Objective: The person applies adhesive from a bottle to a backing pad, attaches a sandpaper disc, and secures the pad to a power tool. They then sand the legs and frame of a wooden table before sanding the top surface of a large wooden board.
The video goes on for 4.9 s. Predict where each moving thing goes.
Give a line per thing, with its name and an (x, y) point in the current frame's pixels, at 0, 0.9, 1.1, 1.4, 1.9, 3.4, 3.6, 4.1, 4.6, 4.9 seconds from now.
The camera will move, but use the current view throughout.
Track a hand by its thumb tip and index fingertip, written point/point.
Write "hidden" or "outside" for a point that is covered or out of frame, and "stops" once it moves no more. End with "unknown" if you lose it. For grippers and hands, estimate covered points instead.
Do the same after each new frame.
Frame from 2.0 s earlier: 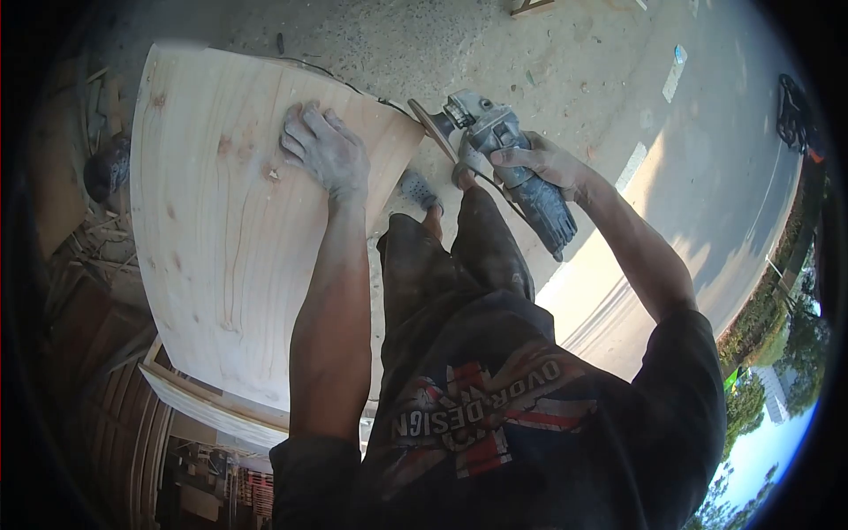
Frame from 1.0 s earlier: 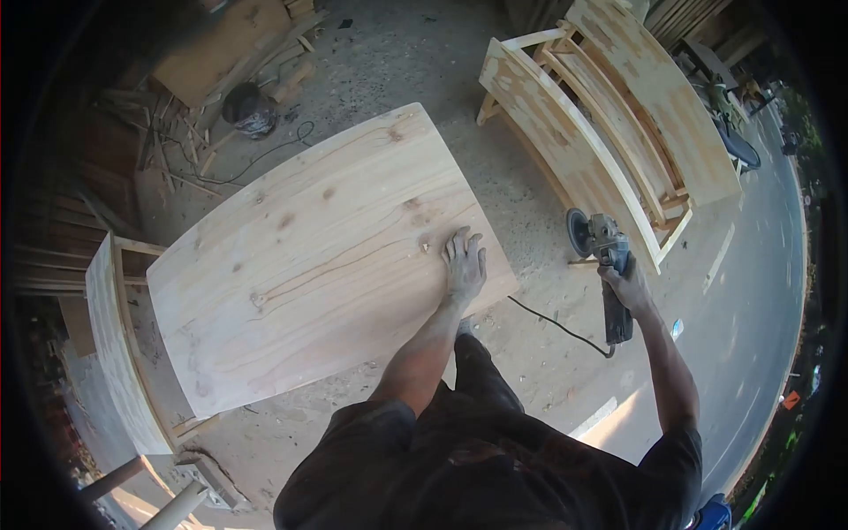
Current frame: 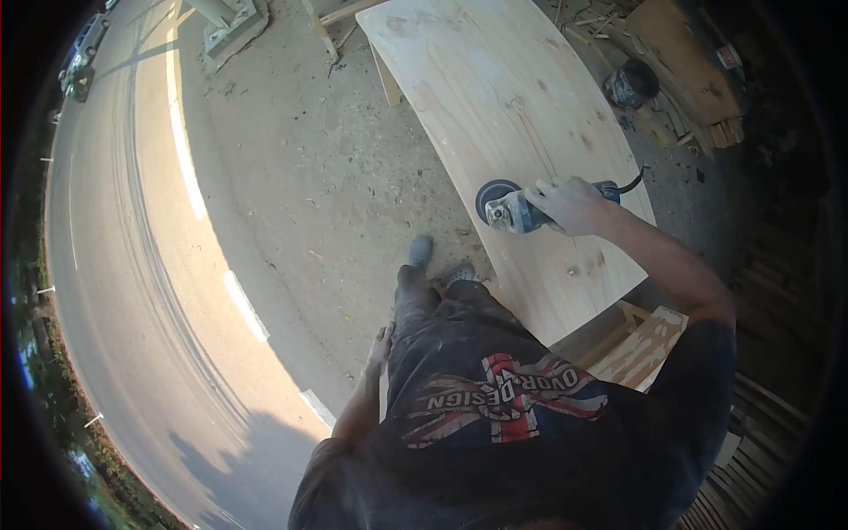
angle grinder with sanding disc: (530, 209) (487, 161) (464, 120) (427, 64) (390, 15) outside outside outside outside (597, 34)
left hand: (392, 322)/(396, 325) (380, 300)/(385, 310) (375, 287)/(377, 298) (342, 222)/(349, 235) (336, 190)/(343, 202) (391, 11)/(384, 6) (392, 13)/(384, 7) (393, 12)/(385, 6) (393, 11)/(385, 5) (442, 14)/(440, 14)
right hand: (555, 222)/(538, 191) (503, 172)/(483, 147) (477, 128)/(457, 106) (440, 70)/(424, 54) (399, 16)/(385, 8) outside outside outside outside (610, 27)/(598, 30)

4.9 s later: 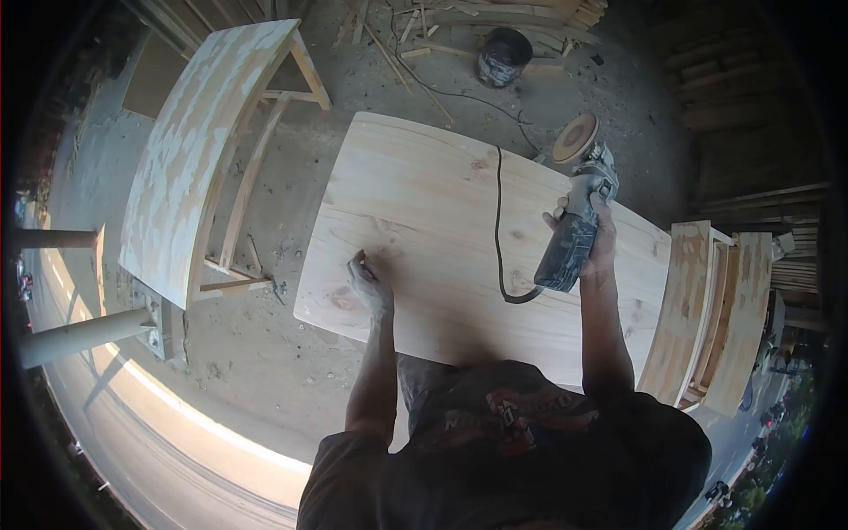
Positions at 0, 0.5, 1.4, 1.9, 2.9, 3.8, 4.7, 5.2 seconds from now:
angle grinder with sanding disc: (580, 212) (644, 367) (392, 116) (443, 135) (626, 218) (679, 256) (665, 319) (649, 372)
black power cord: (498, 225) (557, 280) (325, 124) (366, 123) (635, 198) (700, 240) (675, 274) (670, 309)
left hand: (372, 259)/(365, 254) (528, 152)/(533, 162) (289, 88)/(297, 82) (326, 80)/(334, 77) (573, 141)/(575, 136) (645, 191)/(644, 185) (624, 202)/(621, 192) (625, 234)/(621, 220)
right hand: (591, 193)/(569, 190) (660, 357)/(640, 346) (373, 114)/(394, 111) (426, 132)/(442, 130) (618, 213)/(622, 208) (677, 249)/(680, 250) (670, 307)/(673, 309) (654, 359)/(655, 363)

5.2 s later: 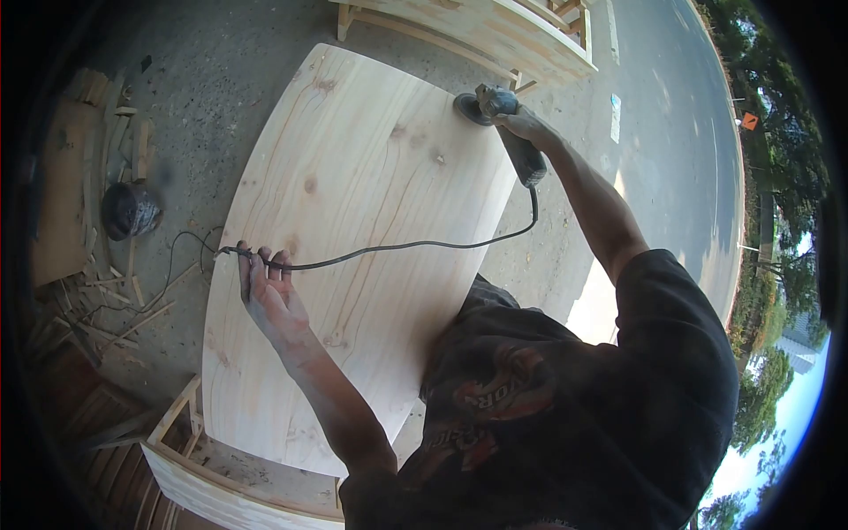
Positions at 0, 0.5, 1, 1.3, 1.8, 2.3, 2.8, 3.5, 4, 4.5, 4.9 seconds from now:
angle grinder with sanding disc: (510, 130) (559, 179) (577, 179) (566, 166) (554, 184) (536, 227) (491, 314) (441, 419) (453, 381) (415, 429) (409, 436)
black power cord: (371, 249) (396, 282) (456, 375) (480, 341) (494, 361) (464, 419) (425, 474) (397, 502) (364, 468) (350, 467) (352, 468)
left hand: (257, 258)/(244, 241) (290, 302)/(273, 278) (461, 376)/(457, 366) (487, 346)/(486, 341) (496, 362)/(493, 357) (464, 420)/(463, 417) (436, 470)/(434, 469) (412, 498)/(408, 496) (377, 462)/(373, 461) (362, 465)/(359, 464) (362, 466)/(360, 466)
right hand: (492, 120)/(501, 109) (555, 161)/(546, 168) (572, 173)/(570, 170) (561, 171)/(559, 156) (552, 194)/(558, 178) (532, 243)/(541, 223) (494, 331)/(503, 309) (450, 424)/(442, 406) (458, 395)/(464, 374) (428, 436)/(427, 423) (424, 441)/(422, 430)

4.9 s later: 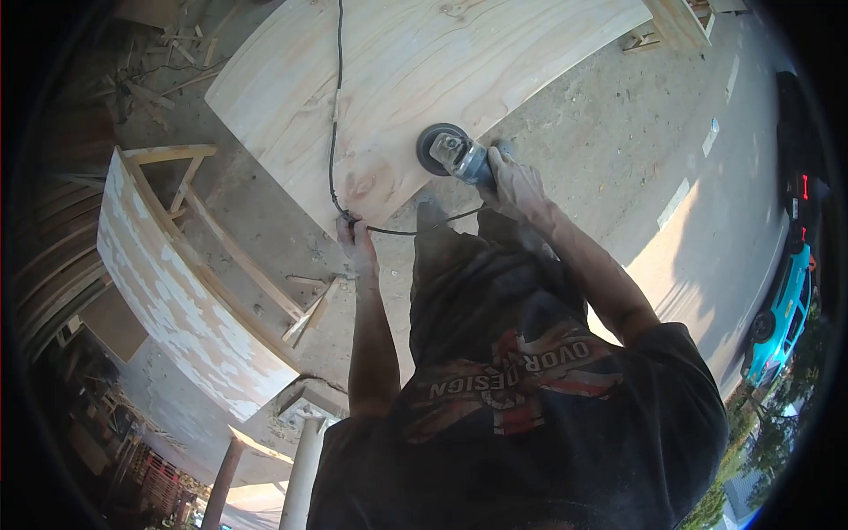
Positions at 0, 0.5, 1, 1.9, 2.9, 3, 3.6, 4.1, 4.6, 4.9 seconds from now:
angle grinder with sanding disc: (470, 163) (547, 117) (457, 153) (424, 143) (414, 124) (417, 112) (505, 51) (491, 84) (619, 30) (652, 25)
black power cord: (344, 215) (347, 210) (345, 207) (341, 203) (334, 193) (334, 193) (336, 197) (368, 130) (514, 30) (535, 26)
left hand: (361, 220)/(358, 216) (367, 216)/(364, 212) (365, 218)/(362, 213) (366, 216)/(362, 213) (366, 213)/(362, 210) (366, 213)/(361, 210) (365, 209)/(361, 207) (397, 135)/(396, 129) (534, 41)/(522, 20) (549, 38)/(539, 16)
right hand: (484, 187)/(493, 160) (551, 139)/(566, 119) (474, 170)/(480, 143) (438, 162)/(433, 132) (433, 136)/(429, 105) (435, 128)/(429, 98) (502, 69)/(516, 51) (500, 111)/(506, 83) (624, 46)/(630, 34) (652, 37)/(656, 28)

